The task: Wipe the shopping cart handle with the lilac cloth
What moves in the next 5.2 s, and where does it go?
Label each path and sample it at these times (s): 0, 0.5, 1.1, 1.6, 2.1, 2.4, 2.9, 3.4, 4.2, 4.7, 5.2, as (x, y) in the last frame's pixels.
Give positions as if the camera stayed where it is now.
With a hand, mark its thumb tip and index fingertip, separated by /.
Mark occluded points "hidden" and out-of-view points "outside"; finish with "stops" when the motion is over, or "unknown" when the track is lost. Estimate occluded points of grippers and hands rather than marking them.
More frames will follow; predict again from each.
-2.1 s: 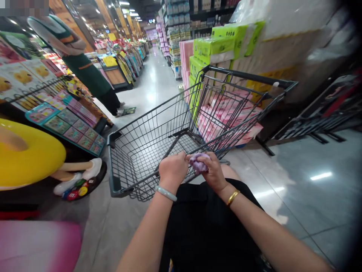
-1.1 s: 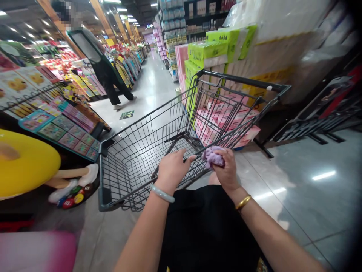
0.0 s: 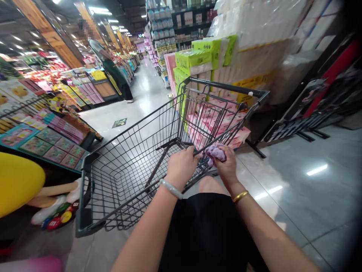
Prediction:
black wire shopping cart: (159, 151) (161, 153) (159, 154) (155, 158) (153, 157) (151, 160) (150, 163) (141, 169) (138, 173) (137, 167) (126, 168)
lilac cloth: (215, 153) (216, 158) (226, 150) (222, 151) (223, 147) (221, 150) (220, 158) (216, 162) (204, 171) (174, 198) (159, 201)
left hand: (199, 155)/(193, 150) (208, 149)/(200, 154) (206, 153)/(198, 158) (203, 158)/(195, 162) (201, 160)/(193, 165) (198, 163)/(189, 168) (186, 168)/(177, 176) (168, 178)/(160, 185) (176, 186)/(179, 188) (149, 191)/(155, 200) (130, 225)/(135, 195)
right hand: (215, 159)/(216, 152) (218, 158)/(218, 151) (223, 153)/(226, 147) (223, 152)/(224, 145) (226, 151)/(220, 140) (224, 155)/(218, 143) (227, 158)/(218, 148) (229, 161)/(220, 160) (213, 173)/(201, 169) (185, 197)/(179, 197) (165, 191)/(160, 187)

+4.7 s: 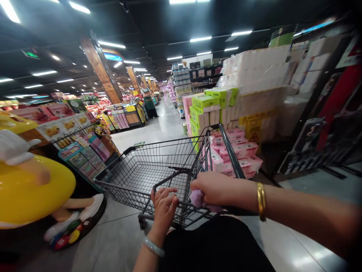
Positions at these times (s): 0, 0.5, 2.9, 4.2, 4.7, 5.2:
black wire shopping cart: (170, 175) (167, 172) (167, 182) (160, 185) (161, 188) (155, 192)
lilac cloth: (197, 198) (187, 198) (205, 182) (215, 208) (198, 216) (186, 213)
left hand: (175, 197)/(178, 207) (172, 206)/(172, 191) unknown
right hand: (205, 197)/(200, 198) (191, 191)/(188, 188) (212, 193)/(202, 182) (218, 222)/(215, 207) (201, 224)/(197, 207) (190, 220)/(186, 203)

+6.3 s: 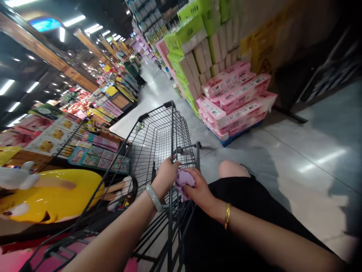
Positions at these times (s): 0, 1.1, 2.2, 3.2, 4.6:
black wire shopping cart: (150, 181) (154, 168) (148, 167) (139, 159) (140, 165)
lilac cloth: (184, 181) (194, 167) (191, 164) hidden (198, 142)
left hand: (181, 163)/(177, 157) (183, 162)/(180, 155) (180, 165)/(176, 158) (163, 166)/(159, 156) (187, 138)/(187, 142)
right hand: (188, 186)/(182, 172) (195, 169)/(193, 159) (188, 164)/(191, 155) unknown

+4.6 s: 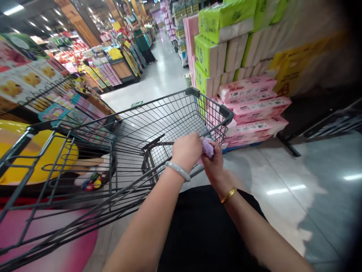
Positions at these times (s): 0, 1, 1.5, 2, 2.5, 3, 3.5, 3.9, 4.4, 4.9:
black wire shopping cart: (133, 155) (123, 162) (128, 165) (129, 166) (112, 167) (97, 171) (90, 173) (89, 173) (98, 169) (103, 163)
lilac cloth: (208, 147) (214, 160) (223, 174) (225, 179) (235, 185) (224, 176) (212, 154) (212, 151) (211, 155) (215, 159)
left hand: (200, 140)/(197, 144) (198, 161)/(189, 162) (232, 156)/(221, 157) (223, 167)/(214, 168) (215, 183)/(199, 184) (228, 191)/(209, 171) (224, 204)/(207, 181) (219, 202)/(207, 180) (216, 205)/(206, 179) (211, 212)/(203, 187)
right hand: (204, 157)/(207, 146) (217, 165)/(220, 153) (218, 175)/(223, 165) (226, 179)/(229, 171) (234, 186)/(236, 175) (225, 180)/(224, 169) (214, 163)/(217, 146) (212, 154)/(216, 142) (208, 161)/(215, 147) (213, 164)/(216, 156)

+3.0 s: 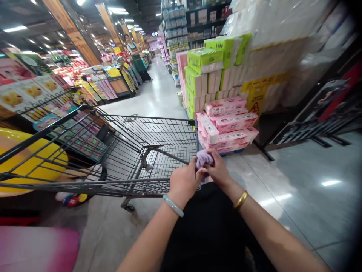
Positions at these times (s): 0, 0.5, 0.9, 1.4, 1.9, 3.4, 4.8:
black wire shopping cart: (116, 155) (109, 158) (106, 160) (113, 156) (117, 152) (129, 153) (146, 137)
lilac cloth: (204, 161) (196, 147) (196, 146) (195, 148) (199, 151) (199, 157) hidden
left hand: (205, 169)/(194, 161) (204, 181)/(193, 168) (200, 180)/(193, 167) (198, 182)/(192, 167) (195, 187)/(190, 172) (191, 185)/(187, 173) (178, 185)/(180, 170)
right hand: (204, 164)/(203, 155) (197, 153)/(199, 141) (195, 147)/(199, 140) (193, 151)/(198, 143) (197, 154)/(199, 150) (198, 156)/(200, 152) unknown

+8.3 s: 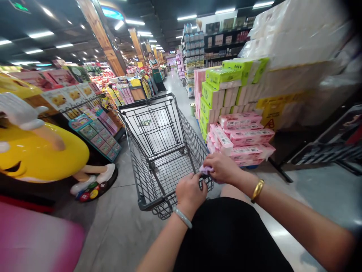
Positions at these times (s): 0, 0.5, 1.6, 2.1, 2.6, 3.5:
black wire shopping cart: (165, 155) (160, 160) (156, 154) (159, 150) (161, 150) (164, 148)
lilac cloth: (206, 171) (200, 169) (173, 174) (170, 174) (176, 175) (168, 174)
left hand: (202, 181)/(201, 174) (207, 184)/(204, 184) (175, 191)/(170, 198) (175, 182)/(174, 184) (169, 193)/(164, 201) (169, 187)/(159, 183)
right hand: (210, 167)/(206, 168) (205, 171)/(201, 171) (172, 175)/(174, 175) (169, 171)/(173, 172) (168, 171)/(171, 171) (167, 178)/(169, 179)

